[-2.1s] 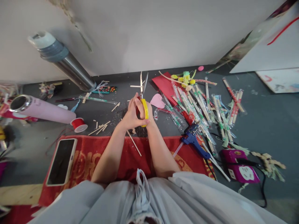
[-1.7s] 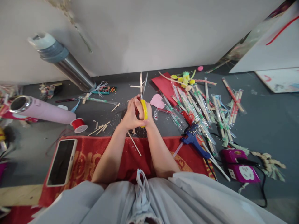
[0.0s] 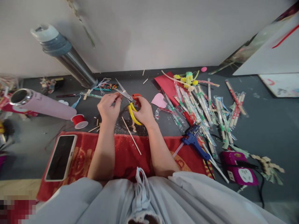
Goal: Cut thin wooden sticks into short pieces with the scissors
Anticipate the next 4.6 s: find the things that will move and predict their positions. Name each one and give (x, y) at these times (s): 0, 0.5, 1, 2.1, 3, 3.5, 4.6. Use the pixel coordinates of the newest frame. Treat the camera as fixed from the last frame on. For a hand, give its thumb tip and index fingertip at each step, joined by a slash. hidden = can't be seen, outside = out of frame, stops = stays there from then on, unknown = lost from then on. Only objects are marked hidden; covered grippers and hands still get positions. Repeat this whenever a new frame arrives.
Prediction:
scissors with yellow and red handles: (131, 100) (132, 100) (131, 101) (132, 101) (131, 101) (142, 97) (143, 97)
short thin wooden stick: (119, 96) (120, 97) (120, 97) (122, 97) (122, 96) (134, 87) hidden
left hand: (120, 96)/(122, 96) (120, 98)/(124, 97) (121, 96)/(124, 96) (123, 96)/(126, 98) (123, 97)/(125, 99) (147, 118)/(140, 93) (151, 118)/(142, 96)
right hand: (128, 107)/(131, 99) (126, 106)/(133, 99) (125, 107)/(132, 100) (124, 107)/(132, 103) (124, 107)/(132, 105) (135, 98)/(136, 104) unknown

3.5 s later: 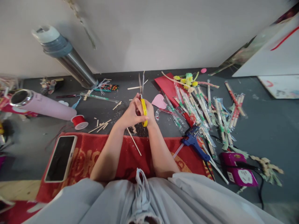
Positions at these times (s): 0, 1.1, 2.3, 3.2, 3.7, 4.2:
scissors with yellow and red handles: (142, 98) (143, 98) (130, 103) (143, 96) (144, 96) (141, 97)
short thin wooden stick: (134, 88) hidden (120, 98) (135, 90) (136, 90) (133, 92)
left hand: (147, 119)/(140, 94) (151, 118)/(143, 97) (119, 99)/(123, 98) (134, 98)/(131, 101) (143, 108)/(135, 104) (142, 109)/(132, 106)

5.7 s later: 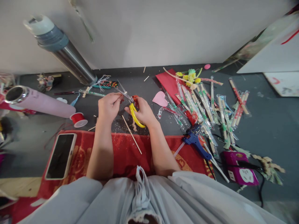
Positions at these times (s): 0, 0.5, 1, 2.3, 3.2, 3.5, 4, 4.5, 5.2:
scissors with yellow and red handles: (131, 100) (134, 99) (143, 95) (131, 99) (129, 102) (129, 103) (128, 104) (129, 102) (134, 99)
short thin wooden stick: (121, 96) (125, 90) (136, 84) (123, 92) (122, 95) (121, 96) (121, 97) (121, 96) (124, 93)
left hand: (121, 97)/(125, 99) (122, 91)/(122, 89) (154, 119)/(145, 93) (116, 91)/(120, 97) (119, 96)/(121, 100) (119, 97)/(120, 103) (118, 98)/(119, 105) (118, 98)/(120, 97) (113, 89)/(124, 92)
right hand: (123, 108)/(131, 102) (127, 102)/(133, 105) (136, 96)/(134, 103) (125, 103)/(132, 100) (126, 108)/(130, 103) (126, 109)/(130, 106) (125, 111)/(129, 106) (125, 110)/(130, 100) (127, 104)/(134, 101)

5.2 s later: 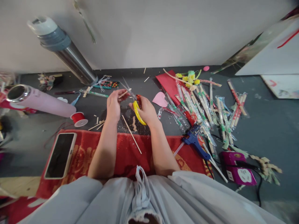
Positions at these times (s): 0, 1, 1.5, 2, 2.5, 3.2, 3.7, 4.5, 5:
short thin wooden stick: (125, 93) (128, 89) (127, 90) (127, 90) (124, 93) (125, 94) (125, 95) (123, 98) (124, 99)
left hand: (114, 89)/(125, 92) (127, 91)/(124, 89) (123, 90)/(123, 89) (123, 91)/(123, 89) (125, 95)/(125, 93) (123, 96)/(125, 96) (122, 96)/(125, 98) (121, 99)/(121, 107) (122, 99)/(123, 106)
right hand: (128, 104)/(134, 101) (135, 99)/(133, 103) (135, 99)/(133, 104) (134, 99)/(133, 105) (127, 105)/(131, 104) (125, 106)/(132, 105) (126, 106)/(132, 105) (127, 108)/(133, 102) (125, 110)/(132, 104)

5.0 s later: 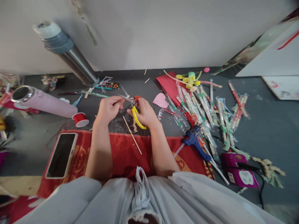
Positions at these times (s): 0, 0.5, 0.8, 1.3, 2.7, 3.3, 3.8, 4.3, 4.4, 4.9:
scissors with yellow and red handles: (132, 103) (132, 104) (131, 105) (133, 104) (131, 94) (133, 95) (133, 95) (135, 95) (137, 95) (138, 95)
left hand: (123, 100)/(124, 107) (122, 101)/(122, 108) (122, 104)/(123, 108) (124, 101)/(126, 106) (128, 87)/(129, 88) (143, 72)/(142, 72) (142, 72)/(141, 71) (130, 105)/(128, 104) (130, 111)/(128, 112) (131, 116)/(130, 115)
right hand: (126, 110)/(133, 104) (126, 110)/(133, 104) (127, 112)/(132, 106) (126, 108)/(134, 111) (130, 101)/(136, 94) (130, 100)/(137, 93) (131, 100)/(138, 93) (131, 100)/(139, 95) (132, 99)/(139, 95) (134, 98)/(141, 95)

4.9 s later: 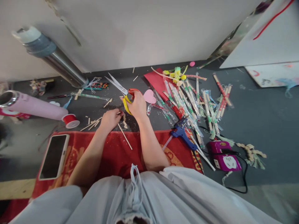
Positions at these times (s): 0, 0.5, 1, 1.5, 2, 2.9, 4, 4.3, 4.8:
scissors with yellow and red handles: (125, 93) (127, 92) (127, 93) (121, 98) (121, 98) (121, 99) (131, 92) (131, 92) (120, 98)
short thin wooden stick: hidden hidden (112, 93) (104, 92) (109, 94) (110, 94) (124, 82) (124, 83) (109, 91)
left hand: (121, 114)/(121, 114) (118, 111)/(119, 109) (114, 94)/(116, 91) (108, 90)/(106, 93) (112, 93)/(110, 96) (112, 92)/(109, 96) (134, 115)/(131, 88) (133, 115)/(131, 89) (111, 90)/(110, 89)
right hand: (120, 96)/(129, 93) (122, 96)/(130, 94) (120, 96)/(127, 97) (115, 104)/(125, 97) (115, 103)/(124, 97) (115, 105)/(123, 99) (123, 93)/(127, 101) (123, 94)/(127, 101) (114, 102)/(122, 100)

